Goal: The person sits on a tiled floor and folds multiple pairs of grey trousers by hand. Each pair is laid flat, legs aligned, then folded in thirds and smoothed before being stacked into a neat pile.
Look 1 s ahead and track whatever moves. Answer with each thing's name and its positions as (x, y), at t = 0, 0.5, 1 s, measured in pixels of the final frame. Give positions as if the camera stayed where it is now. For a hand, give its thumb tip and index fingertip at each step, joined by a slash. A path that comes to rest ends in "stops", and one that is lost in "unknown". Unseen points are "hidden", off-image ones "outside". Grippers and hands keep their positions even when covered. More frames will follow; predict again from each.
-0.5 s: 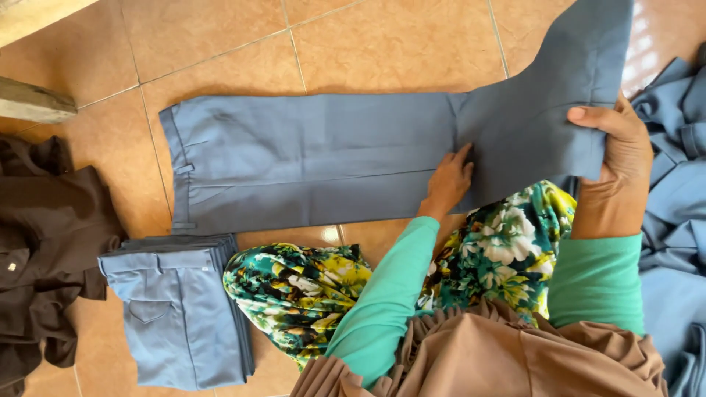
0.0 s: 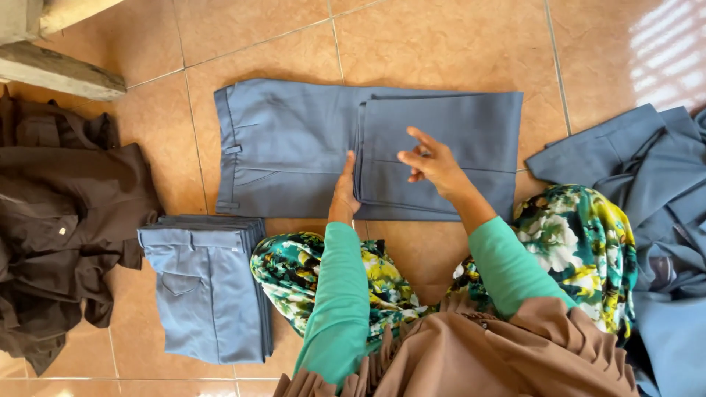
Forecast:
grey trousers: (370, 152) (356, 152) (354, 152)
left hand: (349, 159)/(360, 158) (373, 169)/(356, 149) (371, 139)/(358, 120)
right hand: (402, 155)/(412, 131) (430, 145)/(434, 128) (479, 128)/(499, 107)

